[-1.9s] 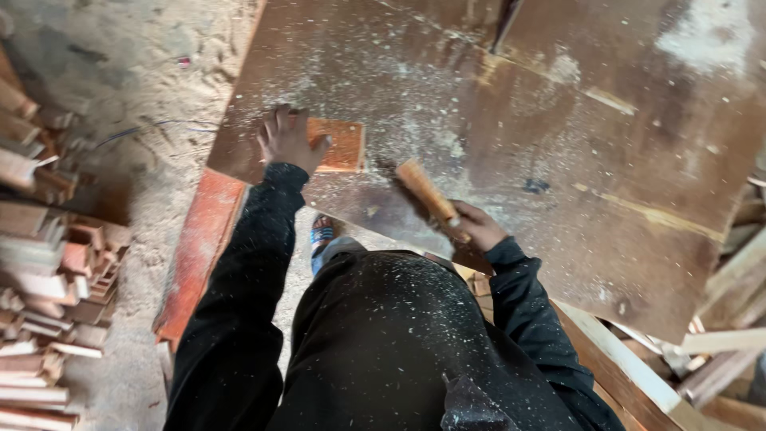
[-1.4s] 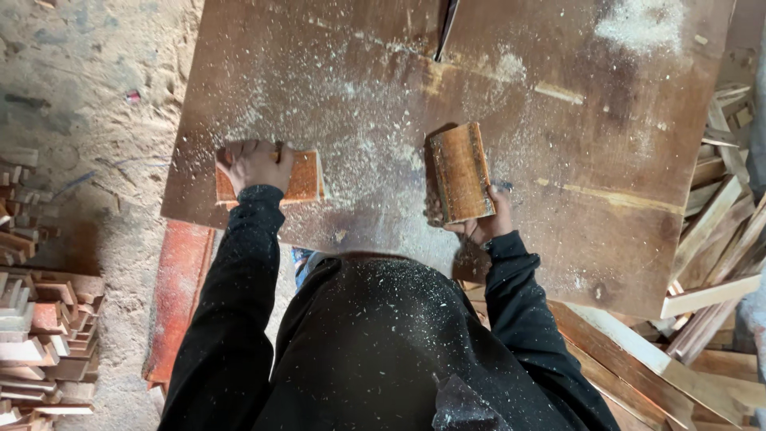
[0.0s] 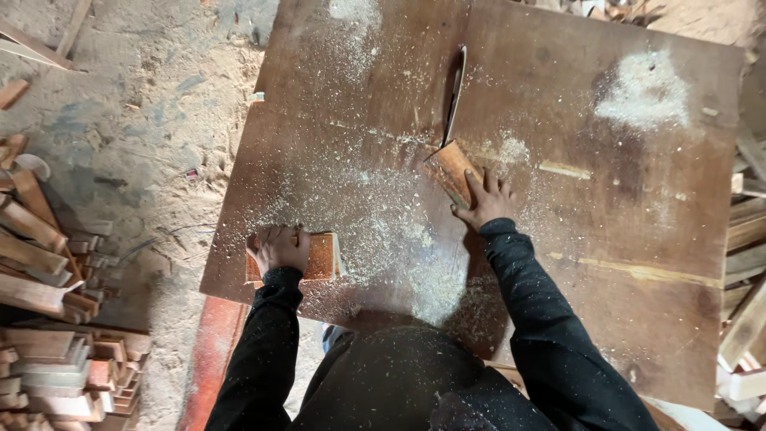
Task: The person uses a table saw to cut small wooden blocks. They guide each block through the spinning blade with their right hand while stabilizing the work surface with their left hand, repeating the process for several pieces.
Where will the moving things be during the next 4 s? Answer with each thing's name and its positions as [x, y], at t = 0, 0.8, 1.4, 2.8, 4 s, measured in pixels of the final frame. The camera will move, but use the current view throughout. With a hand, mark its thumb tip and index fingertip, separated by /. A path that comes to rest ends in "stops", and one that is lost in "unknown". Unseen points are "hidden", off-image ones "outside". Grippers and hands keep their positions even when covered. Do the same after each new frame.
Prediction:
wooden block with one pale face: [456, 174] [464, 145] [465, 134] [458, 160] [465, 185]
right hand: [453, 211]/[469, 170] [459, 182]/[477, 146] [459, 168]/[481, 133] [458, 207]/[464, 172] [443, 223]/[470, 200]

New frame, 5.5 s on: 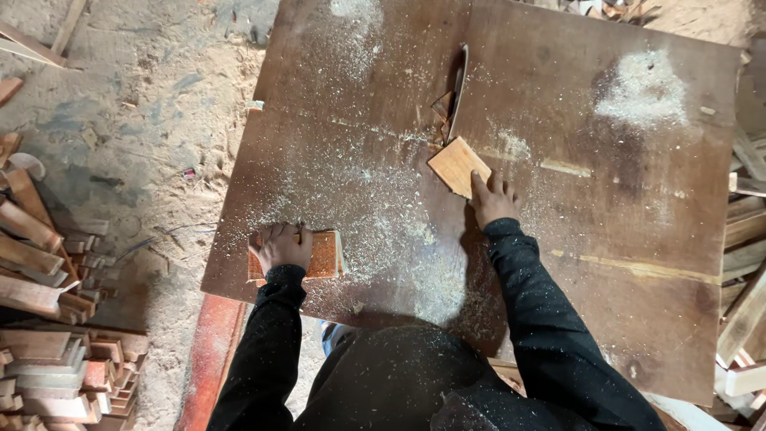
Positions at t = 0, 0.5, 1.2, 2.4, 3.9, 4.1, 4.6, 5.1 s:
wooden block with one pale face: [460, 168] [463, 154] [469, 127] [466, 132] [462, 155] [465, 150] [469, 136] [464, 151]
right hand: [472, 199]/[475, 171] [476, 185]/[480, 158] [474, 162]/[482, 135] [460, 165]/[475, 139] [460, 197]/[470, 169] [461, 194]/[471, 166] [465, 174]/[471, 149] [461, 191]/[465, 165]

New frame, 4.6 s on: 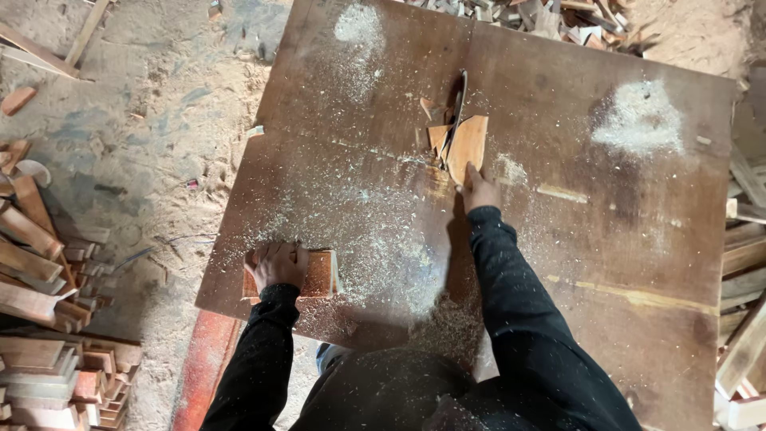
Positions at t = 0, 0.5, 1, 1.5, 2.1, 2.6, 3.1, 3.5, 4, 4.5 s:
wooden block with one pale face: [468, 150] [462, 164] [466, 157] [474, 135] [476, 204] [481, 187] [473, 176] [471, 175] [466, 169] [464, 161]
right hand: [463, 187]/[470, 162] [458, 204]/[463, 178] [463, 190]/[464, 171] [469, 166]/[470, 149] [463, 234]/[491, 223] [495, 209]/[491, 182] [482, 205]/[484, 176] [474, 205]/[483, 176] [461, 199]/[479, 174] [458, 191]/[478, 168]

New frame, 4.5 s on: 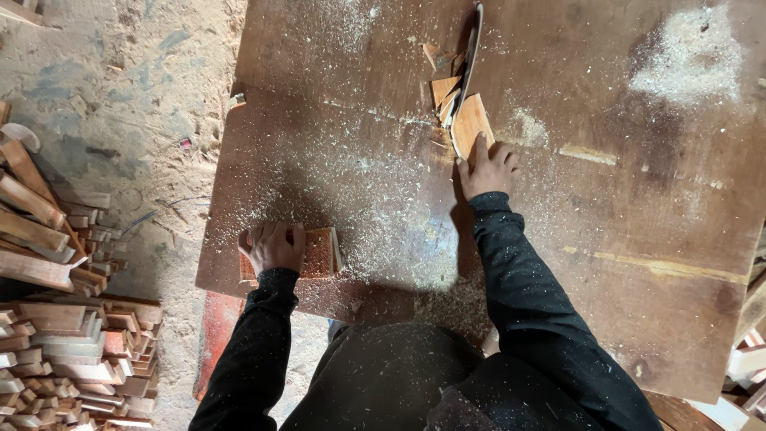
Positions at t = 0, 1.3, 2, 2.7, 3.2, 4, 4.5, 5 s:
wooden block with one pale face: [472, 127] [469, 134] [470, 133] [471, 128] [474, 124] [478, 110] [482, 212] [457, 268]
right hand: [464, 162]/[487, 135] [456, 168]/[481, 141] [452, 184]/[480, 137] [458, 181]/[478, 144] [457, 174]/[480, 138] [459, 156]/[480, 122] [488, 250]/[499, 224] [450, 238]/[463, 215]

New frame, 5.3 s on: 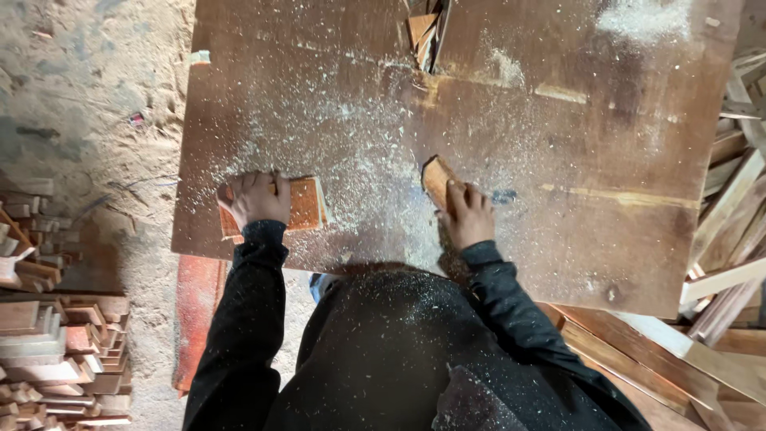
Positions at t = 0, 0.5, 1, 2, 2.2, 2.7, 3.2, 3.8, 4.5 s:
wooden block with one pale face: [440, 184] [456, 93] [454, 82] [450, 73] [452, 83] [450, 78] [448, 75] [445, 69] [453, 72]
right hand: [438, 212]/[454, 180] [467, 116]/[463, 85] [461, 106]/[458, 76] [449, 102]/[456, 73] [461, 108]/[458, 78] [448, 105]/[455, 77] [443, 102]/[457, 74] [441, 97]/[456, 69] [458, 115]/[463, 79]

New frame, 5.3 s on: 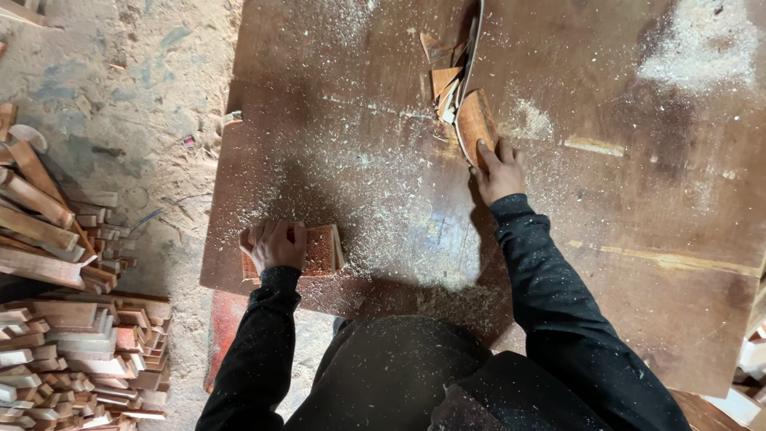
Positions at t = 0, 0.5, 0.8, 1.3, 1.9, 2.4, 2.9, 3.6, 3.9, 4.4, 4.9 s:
wooden block with one pale face: [476, 127] [478, 121] [477, 114] [463, 182] [403, 142] [405, 9] [364, 97] [139, 164] hidden hidden hidden
stack of reddish wooden blocks: [291, 251] [291, 251] [291, 251] [291, 251] [291, 251] [291, 251] [291, 251] [291, 251] [291, 251] [291, 251] [260, 237]
left hand: [295, 221]/[290, 236] [298, 221]/[292, 237] [296, 218]/[292, 230] [387, 228]/[376, 202] [386, 155]/[386, 136] [393, 59]/[389, 42] [357, 108]/[356, 99] [181, 213]/[177, 211] [150, 295]/[145, 299] [292, 294]/[279, 286] [262, 269]/[246, 262]
right hand: [474, 170]/[481, 142] [467, 164]/[480, 138] [468, 156]/[482, 128] [450, 223]/[467, 194] [487, 229]/[502, 214] [491, 229]/[508, 215] [485, 220]/[501, 207] [505, 208]/[523, 192] [503, 201]/[519, 187] [357, 238]/[351, 197] [320, 247]/[294, 203]

